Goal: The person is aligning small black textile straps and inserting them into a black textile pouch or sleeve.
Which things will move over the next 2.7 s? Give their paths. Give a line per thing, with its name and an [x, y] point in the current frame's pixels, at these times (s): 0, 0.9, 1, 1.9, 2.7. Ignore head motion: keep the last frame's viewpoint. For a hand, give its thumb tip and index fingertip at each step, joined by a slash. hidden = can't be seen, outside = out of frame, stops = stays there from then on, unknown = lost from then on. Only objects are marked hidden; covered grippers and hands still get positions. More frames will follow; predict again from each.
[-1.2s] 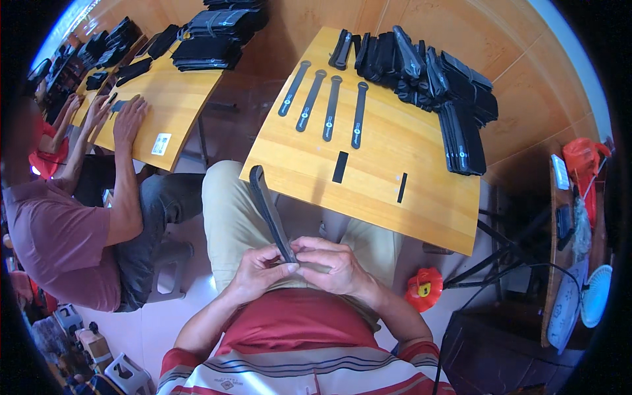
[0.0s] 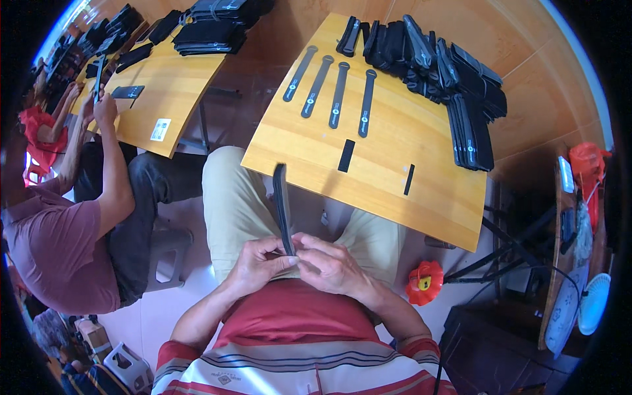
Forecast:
left hand: [295, 260]/[297, 252] [301, 273]/[303, 269] [301, 274]/[305, 270] [297, 270]/[302, 261] [301, 267]/[302, 261]
right hand: [301, 263]/[300, 253] [306, 280]/[304, 265] [305, 283]/[303, 266] [311, 275]/[304, 259] [312, 272]/[309, 261]

